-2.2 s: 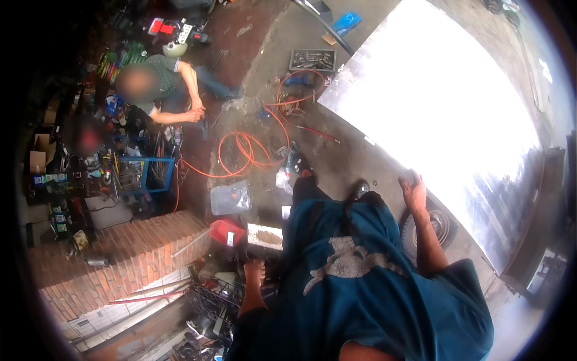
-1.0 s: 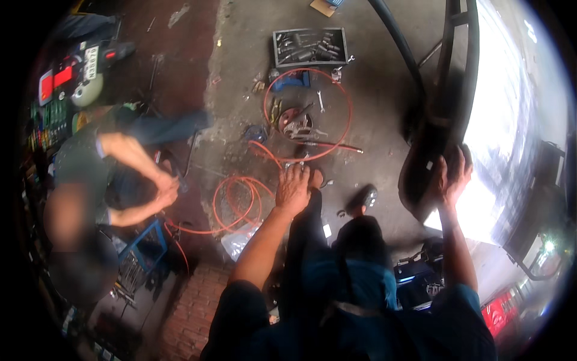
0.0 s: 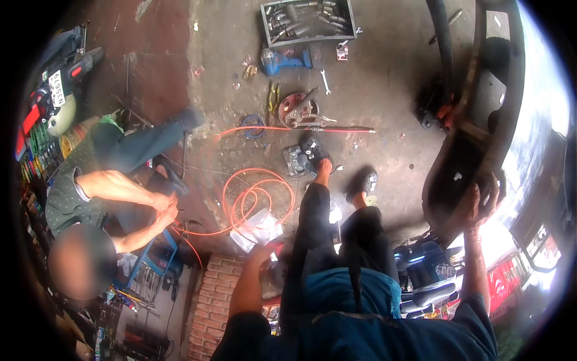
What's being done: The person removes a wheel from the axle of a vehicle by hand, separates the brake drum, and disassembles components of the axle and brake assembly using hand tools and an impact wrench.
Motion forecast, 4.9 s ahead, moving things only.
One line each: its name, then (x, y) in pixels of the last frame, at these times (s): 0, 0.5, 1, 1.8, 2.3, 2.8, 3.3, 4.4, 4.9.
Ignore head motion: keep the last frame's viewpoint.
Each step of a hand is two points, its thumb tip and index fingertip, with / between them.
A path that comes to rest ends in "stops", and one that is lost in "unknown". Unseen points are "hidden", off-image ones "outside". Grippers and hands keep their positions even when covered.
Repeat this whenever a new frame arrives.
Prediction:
orange air hose with red end: (254, 191) (244, 175) (259, 189) (303, 228) (344, 191) (304, 210) (354, 193) stops
red brake drum: (298, 111) (298, 111) (298, 111) (298, 111) (298, 111) (298, 111) (288, 104) (306, 107) (392, 157)
bunch of locking pliers and wrenches: (302, 113) (302, 113) (302, 113) (302, 113) (302, 113) (302, 113) (302, 113) (312, 117) (392, 176)
left hand: (275, 246)/(270, 254) (293, 143)/(287, 138) (323, 201)/(317, 196) (305, 165)/(302, 161) (329, 156)/(323, 148) (308, 126)/(302, 117) (285, 113)/(283, 110) (298, 114)/(298, 109) (374, 145)/(376, 140)
right hand: (480, 184)/(493, 171) (483, 194)/(497, 178) (469, 180)/(486, 163) (430, 254)/(452, 250) (389, 203)/(393, 195) (411, 160)/(416, 152) (408, 158)/(412, 153) (411, 165)/(416, 160) (380, 161)/(392, 148)

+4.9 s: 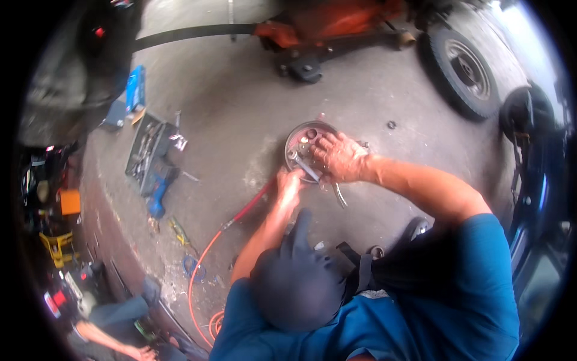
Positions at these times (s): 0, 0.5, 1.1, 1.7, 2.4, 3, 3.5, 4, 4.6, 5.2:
orange air hose with red end: (192, 289) (192, 289) (192, 289) (192, 289) (192, 289) (192, 289) (192, 289) (192, 289) (192, 289) (257, 187)
red brake drum: (311, 151) (339, 148) (331, 151) (341, 151) stops
bunch of locking pliers and wrenches: (325, 171) (369, 169) (361, 164) (370, 168) (413, 151) (413, 145) stops
left hand: (304, 170)/(305, 162) (325, 174)/(323, 173) (308, 178)/(307, 175) (317, 176)/(314, 173) (323, 175)/(320, 173) (320, 176)/(318, 177) (321, 177)/(318, 178) (290, 183)/(287, 181) (284, 142)/(274, 124) (266, 202)/(261, 196)
right hand: (327, 174)/(316, 143) (333, 178)/(337, 141) (327, 172)/(325, 146) (339, 165)/(333, 141) (408, 145)/(411, 134) (360, 139)/(354, 131) (346, 148)/(342, 144) (332, 137)/(327, 131) (345, 123)/(342, 119) (337, 127)/(331, 121)

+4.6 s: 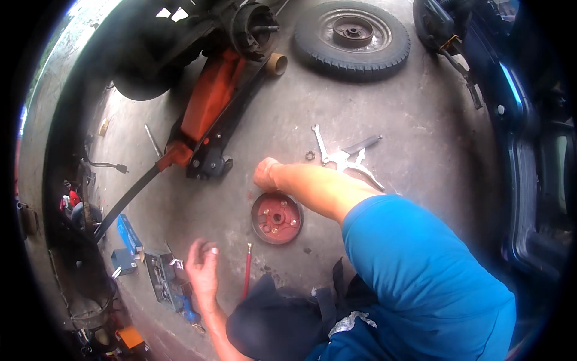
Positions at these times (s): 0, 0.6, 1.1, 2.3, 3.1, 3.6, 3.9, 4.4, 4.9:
orange air hose with red end: (247, 275) (247, 269) (243, 307) outside outside stops
grey metal tray of sockets: (162, 279) (162, 279) (162, 279) (162, 279) (162, 279) (163, 281) (171, 281) (204, 291) (206, 285)
blue cordless impact wrench: (186, 305) (186, 305) (186, 305) (186, 305) (186, 305) (186, 305) (186, 305) (186, 305) (231, 322)
left hand: (214, 250)/(205, 239) (258, 278)/(253, 275) (255, 288)/(245, 284) (239, 315)/(232, 315) (182, 289)/(180, 290) (174, 273)/(169, 278) (183, 278)/(179, 281) (228, 295)/(220, 294) (226, 325)/(227, 330)
right hand: (270, 186)/(268, 183) (269, 191)/(264, 188) (281, 191)/(284, 184) (173, 192)/(171, 175) (101, 246)/(84, 248) unknown

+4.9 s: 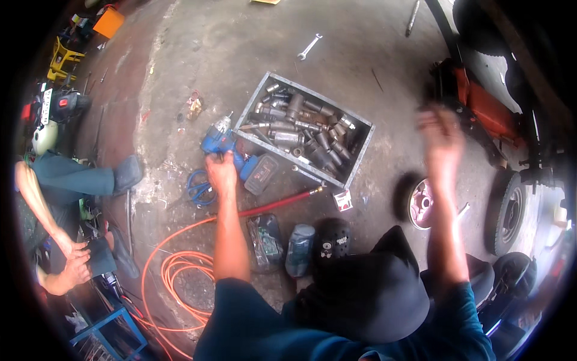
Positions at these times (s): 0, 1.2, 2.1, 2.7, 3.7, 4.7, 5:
blue cordless impact wrench: (231, 153) (322, 157) (481, 216) (487, 207) (490, 202) (496, 210) (501, 214)
left hand: (227, 152)/(216, 153) (337, 188)/(340, 184) (487, 231)/(498, 222) (488, 220)/(500, 207) (483, 212)/(489, 196) (482, 212)/(488, 207) (494, 221)/(496, 208)
right hand: (428, 116)/(428, 107) (436, 122)/(417, 125) (515, 203)/(509, 198) (515, 198)/(510, 196) (521, 188)/(513, 185) stops

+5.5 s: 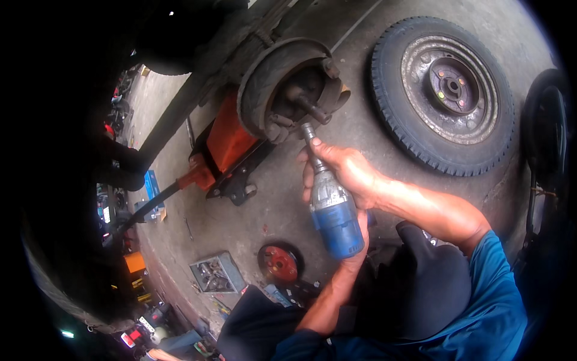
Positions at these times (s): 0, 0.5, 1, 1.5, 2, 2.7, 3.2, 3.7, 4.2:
blue cordless impact wrench: (334, 215) (339, 207) (355, 198) (364, 177) (369, 167) (364, 177) (364, 166) (365, 167) (371, 166)
left hand: (364, 207)/(350, 199) (363, 207)/(350, 205) (377, 194)/(369, 188) (383, 169)/(376, 168) (392, 166)/(369, 162) (392, 162)/(379, 160) (377, 169)/(362, 169) (384, 171)/(370, 170) (388, 178)/(373, 161)

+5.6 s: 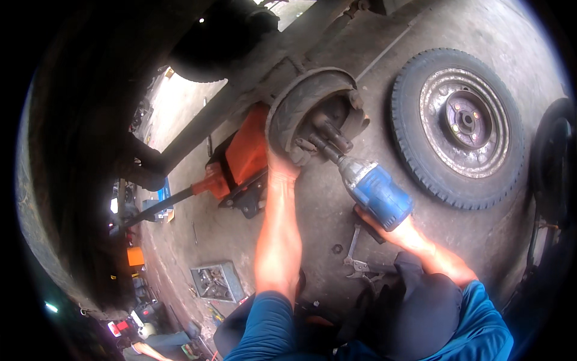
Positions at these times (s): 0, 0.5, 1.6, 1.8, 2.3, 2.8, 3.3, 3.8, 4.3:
blue cordless impact wrench: (377, 192) (379, 192) (380, 192) (391, 200) (396, 221) (361, 248) (365, 255) stops
left hand: (277, 128)/(299, 119) (278, 127)/(295, 119) (284, 127)/(295, 118) (280, 134)/(289, 120) (279, 151)/(285, 145) (286, 132)/(288, 119) (271, 116)/(292, 103) (273, 112)/(290, 101) (265, 113)/(293, 101)
right hand: (362, 213)/(362, 199) (362, 215)/(363, 200) (365, 203)/(368, 191) (371, 211)/(371, 201) (388, 228)/(389, 212) (369, 246)/(365, 236) (331, 144)/(336, 136) (336, 145)/(337, 134) (319, 137)/(324, 146)

